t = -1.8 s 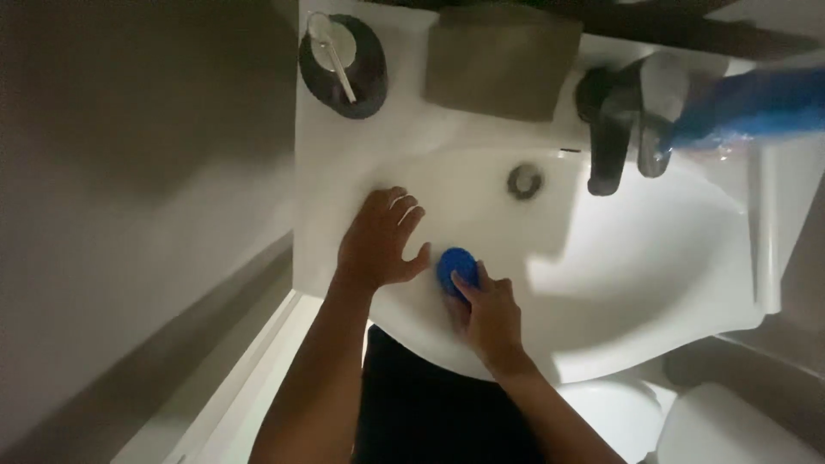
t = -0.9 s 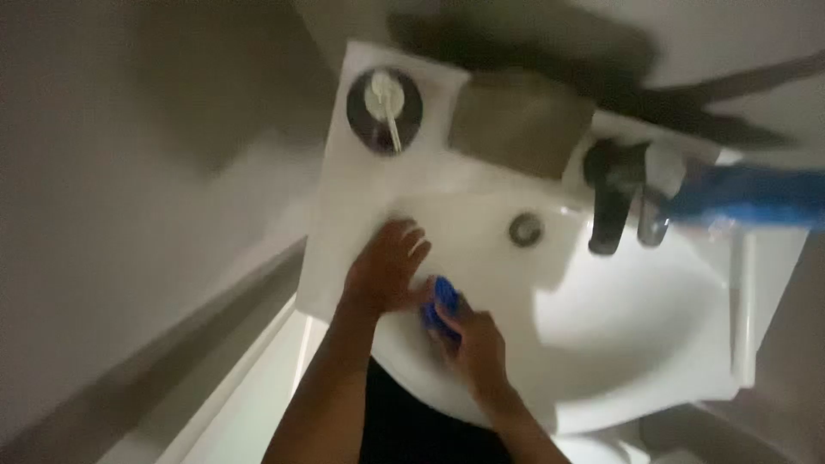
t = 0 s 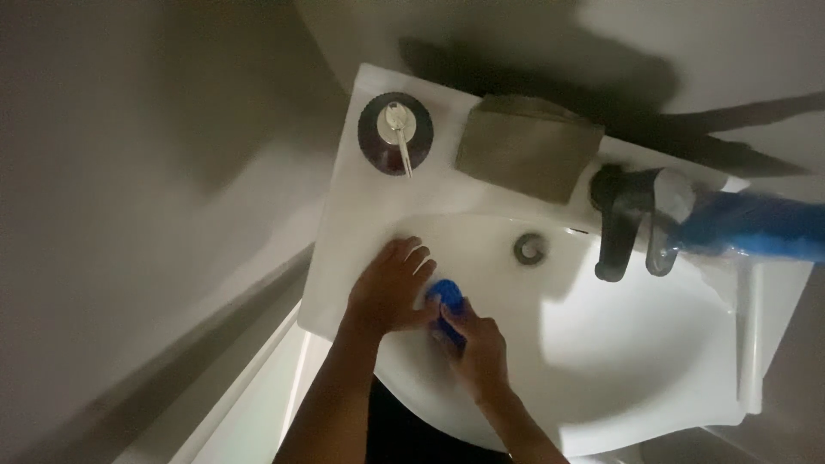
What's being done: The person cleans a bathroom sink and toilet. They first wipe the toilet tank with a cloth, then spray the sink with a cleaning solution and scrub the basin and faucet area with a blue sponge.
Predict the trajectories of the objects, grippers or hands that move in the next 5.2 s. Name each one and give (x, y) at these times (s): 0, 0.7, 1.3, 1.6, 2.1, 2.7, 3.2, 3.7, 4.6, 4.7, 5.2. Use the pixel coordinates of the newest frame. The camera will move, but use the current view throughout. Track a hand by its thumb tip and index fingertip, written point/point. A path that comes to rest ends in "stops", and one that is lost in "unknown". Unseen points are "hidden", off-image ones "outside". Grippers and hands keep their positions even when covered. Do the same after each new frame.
blue scrubbing sponge: (446, 308) (459, 340) (451, 338) (502, 346) (450, 246) (465, 327) (457, 253) (493, 343) (462, 328) (468, 338) (466, 244)
right hand: (439, 341)/(445, 311) (463, 368)/(462, 345) (462, 359)/(445, 338) (514, 371)/(496, 354) (436, 264)/(441, 259) (471, 358)/(463, 332) (448, 277)/(455, 255) (501, 369)/(491, 349) (465, 358)/(459, 332) (474, 372)/(469, 349) (455, 259)/(471, 237)

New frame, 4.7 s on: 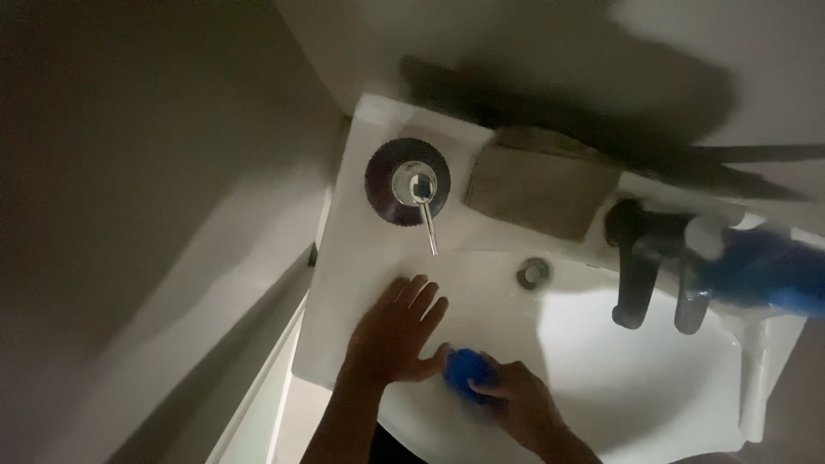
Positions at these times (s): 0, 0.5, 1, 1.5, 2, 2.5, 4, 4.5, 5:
blue scrubbing sponge: (470, 374) (470, 278) (499, 377) (445, 307) (477, 377) (446, 303) (462, 377) (458, 351) (504, 322)
right hand: (478, 411)/(472, 386) (458, 294)/(475, 270) (504, 407)/(494, 387) (437, 339)/(436, 321) (483, 414)/(476, 386) (440, 336)/(445, 301) (475, 402)/(466, 386) (456, 371)/(459, 356) (505, 342)/(513, 336)

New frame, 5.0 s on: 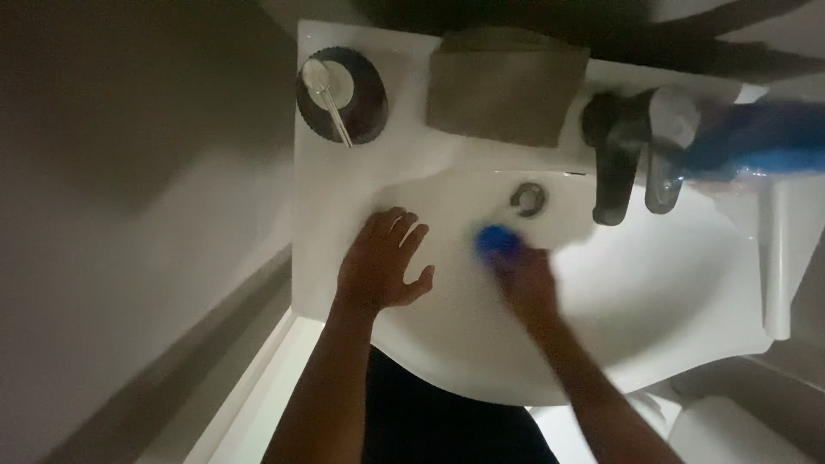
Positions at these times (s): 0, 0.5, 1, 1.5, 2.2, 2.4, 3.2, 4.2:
blue scrubbing sponge: (499, 249) (533, 299) (457, 212) (524, 283) (534, 201) (523, 207) (505, 198) (457, 216)
right hand: (502, 268)/(509, 262) (533, 319)/(530, 310) (442, 237)/(446, 223) (519, 307)/(525, 293) (514, 212)/(523, 206) (508, 225)/(519, 221) (479, 216)/(495, 201) (454, 240)/(463, 223)

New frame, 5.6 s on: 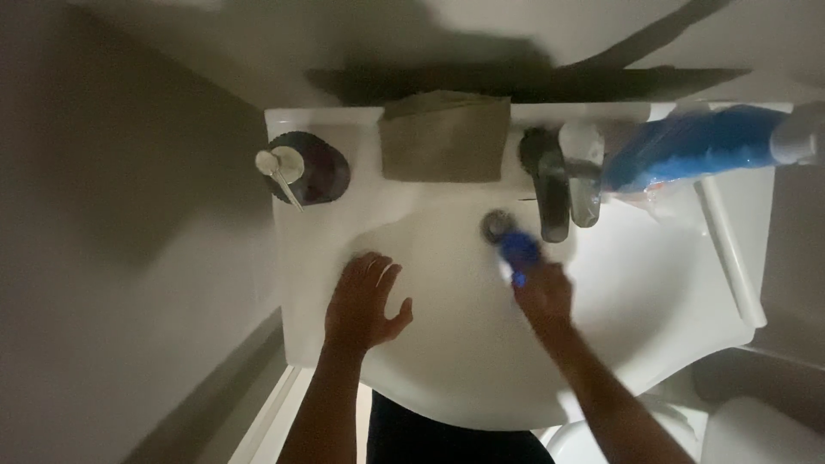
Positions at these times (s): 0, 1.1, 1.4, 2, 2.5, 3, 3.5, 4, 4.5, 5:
blue scrubbing sponge: (520, 255) (537, 288) (576, 260) (604, 232) (512, 278) (559, 261) (495, 284) (588, 244) (476, 339) (631, 273)
right hand: (511, 277)/(526, 277) (536, 290)/(555, 294) (560, 281)/(575, 256) (599, 262)/(598, 240) (506, 298)/(508, 276) (553, 282)/(556, 254) (481, 302)/(493, 279) (579, 271)/(587, 238) (476, 359)/(484, 330) (624, 296)/(633, 282)

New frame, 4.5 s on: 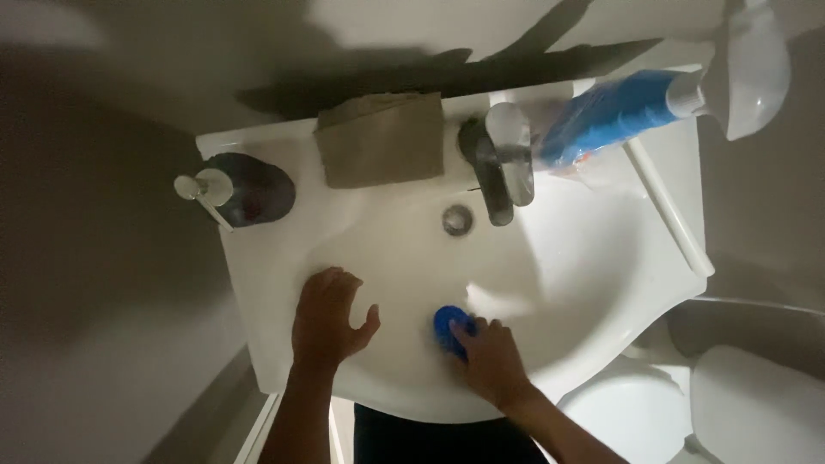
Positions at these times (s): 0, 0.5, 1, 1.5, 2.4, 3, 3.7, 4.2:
blue scrubbing sponge: (454, 331) (590, 243) (505, 296) (457, 296) (497, 301) (517, 244) (486, 222) (418, 313)
right hand: (456, 351)/(460, 321) (588, 267)/(593, 252) (519, 315)/(524, 305) (469, 321)/(467, 308) (503, 317)/(504, 309) (514, 270)/(514, 249) (478, 238)/(490, 221) (432, 329)/(429, 308)

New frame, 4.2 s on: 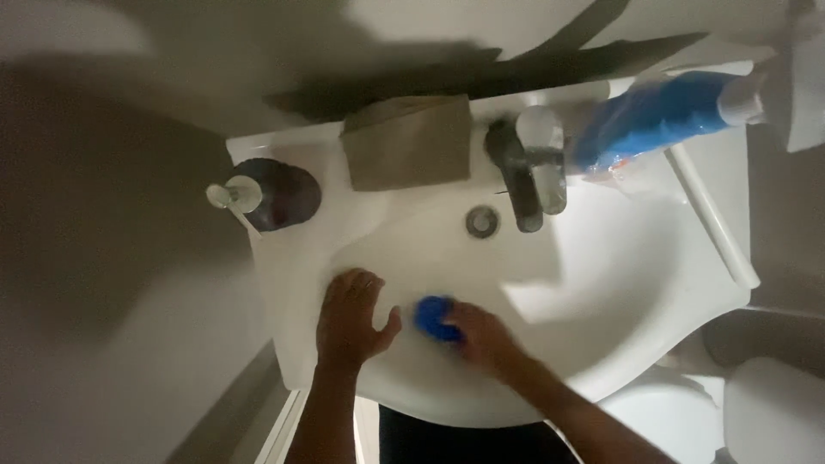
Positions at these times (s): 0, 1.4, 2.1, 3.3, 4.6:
blue scrubbing sponge: (438, 320) (415, 249) (578, 237) (550, 248) (440, 299)
right hand: (452, 337)/(449, 316) (411, 272)/(419, 261) (576, 261)/(576, 243) (541, 277)/(552, 260) (445, 323)/(443, 295)

